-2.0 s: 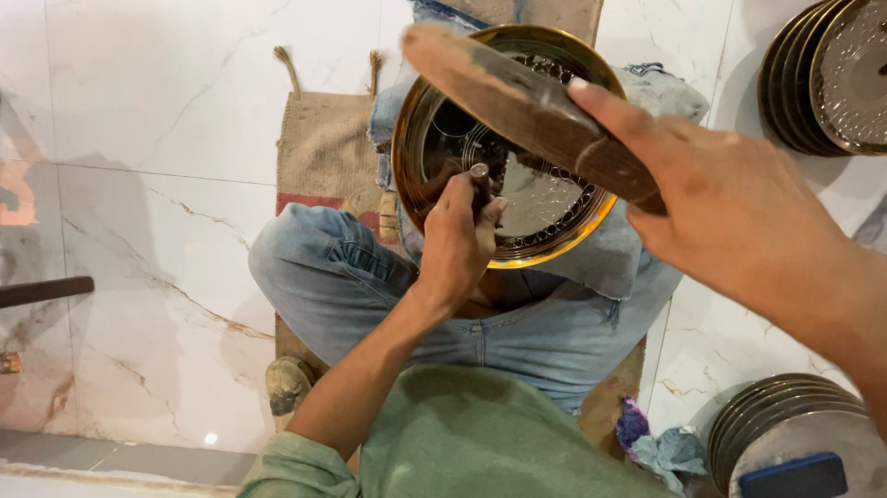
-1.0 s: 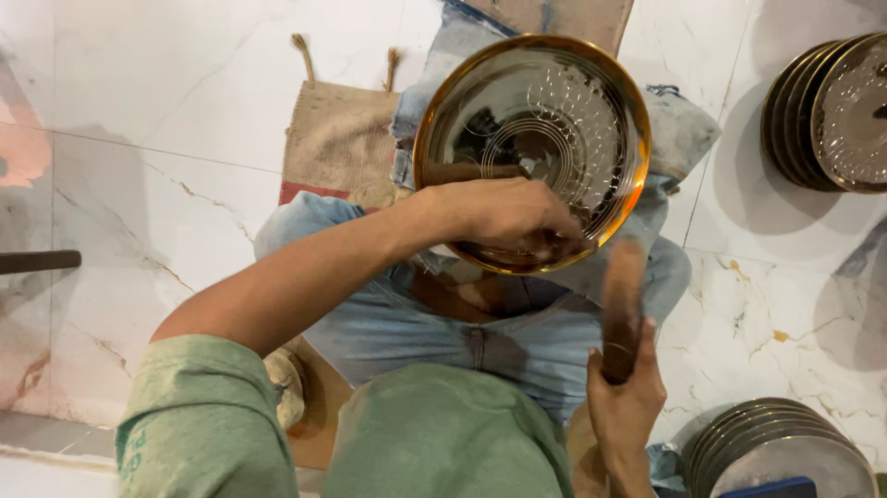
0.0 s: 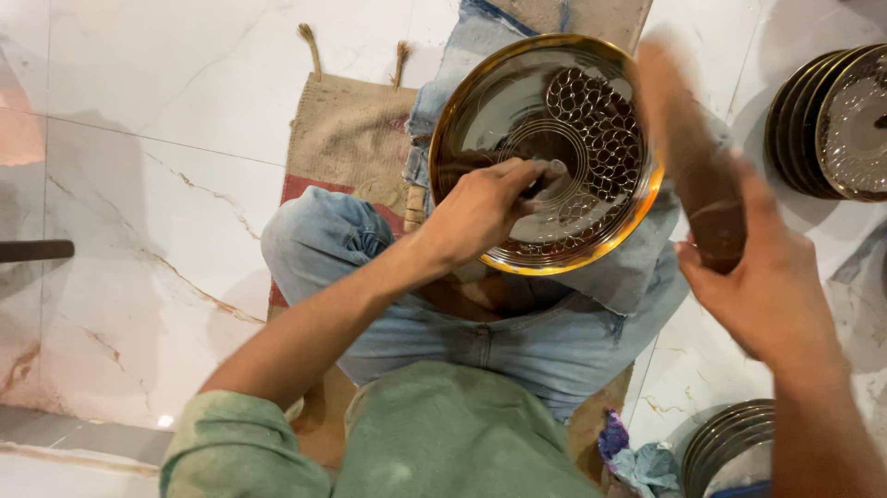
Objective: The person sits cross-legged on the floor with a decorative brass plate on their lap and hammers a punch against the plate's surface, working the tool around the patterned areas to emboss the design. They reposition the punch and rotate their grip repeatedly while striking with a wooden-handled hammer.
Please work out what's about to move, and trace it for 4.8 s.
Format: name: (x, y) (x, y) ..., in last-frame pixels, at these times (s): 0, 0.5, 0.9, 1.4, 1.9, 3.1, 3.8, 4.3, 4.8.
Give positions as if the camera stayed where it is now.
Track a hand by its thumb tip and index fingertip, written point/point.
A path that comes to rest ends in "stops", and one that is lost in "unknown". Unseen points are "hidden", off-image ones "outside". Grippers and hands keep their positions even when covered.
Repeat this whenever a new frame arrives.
wooden striking stick: (707, 194) (686, 196) (727, 216) (713, 218) (717, 216) (650, 216) (671, 314) (679, 315) (671, 307)
metal punch: (541, 180) (490, 200) (494, 201) (503, 213) (556, 196) (492, 190) (473, 174) (561, 182) (515, 171)
left hand: (538, 207)/(547, 172) (507, 200)/(485, 196) (521, 205)/(501, 197) (527, 203)/(511, 197) (550, 221)/(569, 189) (522, 184)/(510, 166) (505, 184)/(487, 164) (602, 196)/(570, 168) (544, 172)/(529, 153)
right hand: (691, 259)/(697, 175) (701, 237)/(595, 149) (715, 206)/(633, 135) (710, 240)/(621, 158) (712, 263)/(731, 169) (610, 244)/(694, 202) (633, 311)/(675, 284) (645, 306)/(667, 292) (636, 300)/(660, 295)

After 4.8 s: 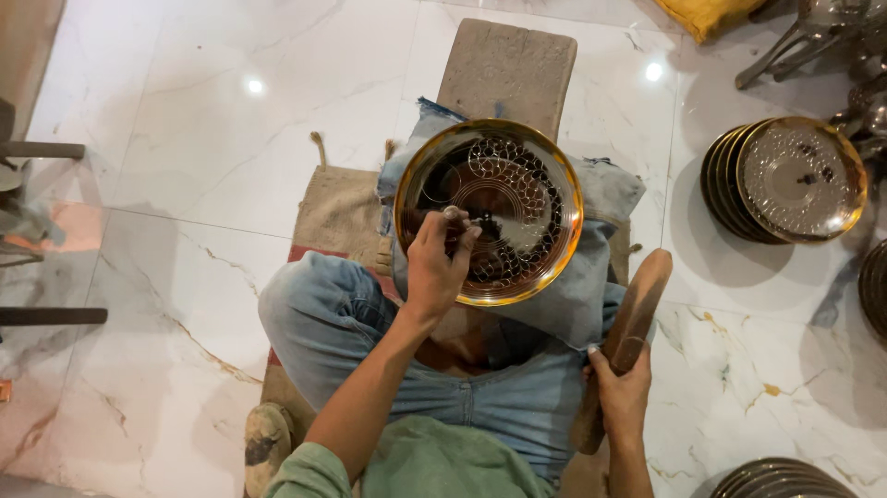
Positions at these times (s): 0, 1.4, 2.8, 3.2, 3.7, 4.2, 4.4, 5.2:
wooden striking stick: (622, 346) (628, 233) (637, 309) (617, 232) (620, 241) (598, 340) (623, 348) (608, 241)
metal punch: (455, 225) (504, 218) (531, 240) (478, 220) (494, 222) (525, 250) (520, 236) (481, 218)
left hand: (477, 225)/(464, 211) (507, 236)/(519, 206) (513, 254)/(548, 231) (485, 234)/(482, 207) (495, 241)/(499, 216) (505, 263)/(541, 250) (505, 254)/(546, 227) (481, 234)/(482, 208)
right hand: (589, 341)/(612, 336) (617, 273)/(644, 195) (589, 330)/(641, 284) (605, 256)/(577, 184) (628, 281)/(620, 200) (582, 365)/(625, 319) (583, 361)/(657, 325) (604, 253)/(588, 181)

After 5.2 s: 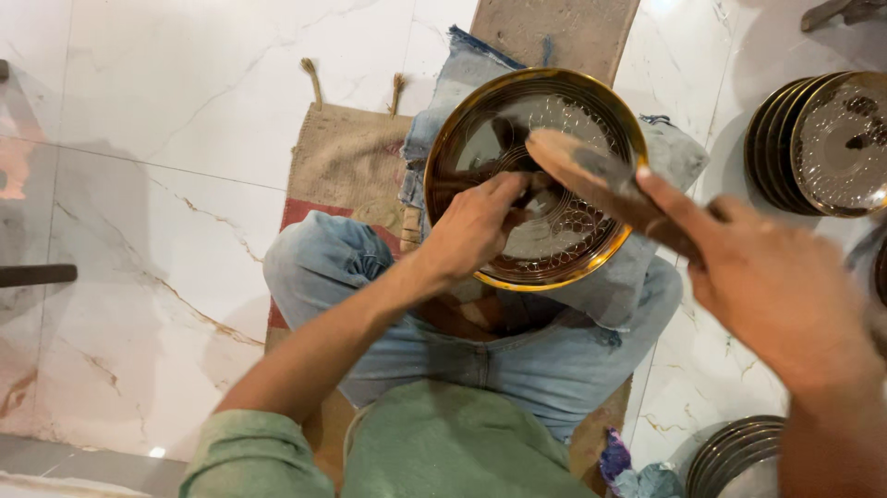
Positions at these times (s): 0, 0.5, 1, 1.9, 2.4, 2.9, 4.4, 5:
wooden striking stick: (686, 238) (656, 185) (693, 265) (729, 297) (679, 260) (660, 228) (734, 266) (645, 208)
metal punch: (527, 192) (487, 197) (532, 196) (554, 202) (526, 198) (461, 220) (534, 202) (501, 198)
left hand: (525, 211)/(529, 181) (502, 210)/(486, 191) (542, 218)/(552, 188) (537, 221)/(572, 192) (526, 217)/(530, 186) (485, 216)/(467, 208) (525, 224)/(546, 185) (504, 220)/(505, 186)
right hand: (675, 249)/(673, 164) (642, 218)/(613, 106) (672, 275)/(676, 192) (652, 302)/(761, 268) (663, 270)/(675, 185) (633, 224)/(522, 170) (655, 288)/(764, 241) (641, 245)/(612, 145)

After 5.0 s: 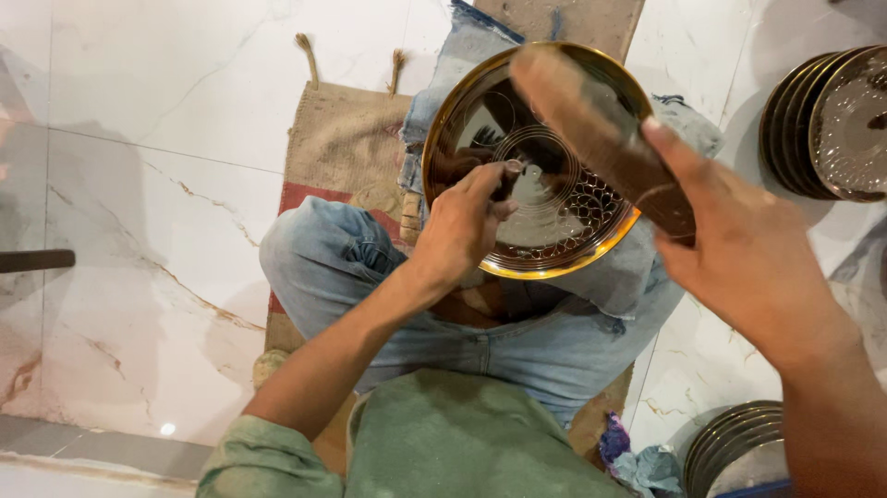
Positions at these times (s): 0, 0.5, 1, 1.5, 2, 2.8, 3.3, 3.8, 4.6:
wooden striking stick: (658, 194) (650, 248) (608, 249) (684, 327) (635, 389) (692, 262) (664, 190) (719, 271) (753, 173)
metal punch: (506, 181) (491, 207) (475, 234) (565, 210) (573, 273) (493, 205) (507, 196) (565, 224) (506, 188)
left hand: (509, 205)/(510, 169) (482, 229)/(464, 201) (507, 219)/(493, 210) (557, 242)/(584, 196) (547, 283)/(592, 279) (517, 220)/(498, 186) (521, 218)/(510, 184) (545, 243)/(574, 219) (511, 213)/(512, 174)
right hand: (653, 232)/(627, 126) (620, 246)/(504, 190) (573, 270)/(647, 227) (626, 331)/(676, 308) (598, 383)/(616, 367) (635, 291)/(711, 229) (640, 211)/(652, 96) (665, 289)/(750, 240) (654, 217)/(782, 143)

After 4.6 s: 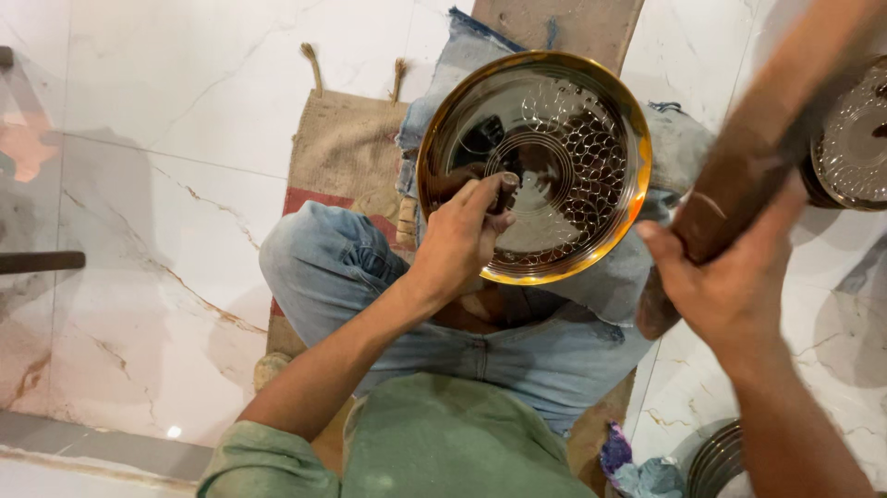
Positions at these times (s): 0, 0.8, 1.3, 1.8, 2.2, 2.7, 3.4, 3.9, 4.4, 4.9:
wooden striking stick: (741, 180) (656, 240) (722, 354) (686, 350) (689, 253) (627, 175) (679, 348) (705, 352) (688, 271) (695, 69)
metal punch: (502, 194) (466, 233) (573, 253) (570, 260) (483, 221) (495, 210) (564, 269) (577, 258) (542, 217) (482, 215)
left hand: (507, 218)/(507, 180) (487, 228)/(466, 209) (544, 273)/(590, 247) (550, 273)/(591, 259) (510, 230)/(488, 209) (513, 227)/(499, 202) (547, 286)/(573, 271) (551, 274)/(598, 259) (539, 238)/(559, 202) (504, 224)/(479, 197)
right hand: (645, 223)/(770, 149) (644, 240)/(556, 182) (636, 327)/(750, 306) (630, 346)/(705, 329) (632, 274)/(724, 203) (624, 214)/(610, 104) (625, 338)/(700, 331) (648, 340)/(728, 334) (675, 291)/(677, 219) (626, 124)/outside

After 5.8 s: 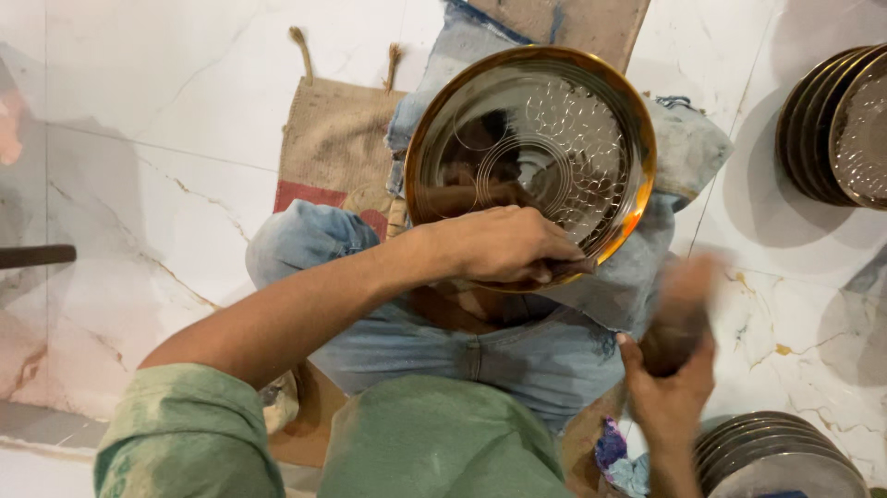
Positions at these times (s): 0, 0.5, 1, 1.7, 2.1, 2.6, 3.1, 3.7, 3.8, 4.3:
wooden striking stick: (669, 339) (671, 337) (687, 284) (663, 157) (688, 218) (675, 303) (675, 343) (702, 291) (691, 284) (678, 224)
metal punch: (567, 266) (575, 251) (558, 227) (474, 217) (500, 209) (567, 235) (580, 233) (564, 222) (548, 213) (468, 219)
left hand: (543, 286)/(584, 261) (549, 265)/(596, 244) (539, 252)/(570, 218) (502, 225)/(481, 210) (514, 227)/(500, 203) (551, 260)/(582, 227) (556, 259)/(591, 228) (549, 242)/(589, 210) (545, 229)/(563, 198) (498, 224)/(477, 215)
right hand: (622, 334)/(685, 296) (617, 346)/(688, 325) (650, 308)/(706, 250) (640, 201)/(625, 84) (691, 235)/(635, 151) (661, 317)/(728, 268) (621, 351)/(696, 327) (657, 308)/(719, 254) (664, 285)/(724, 216) (679, 242)/(596, 150)

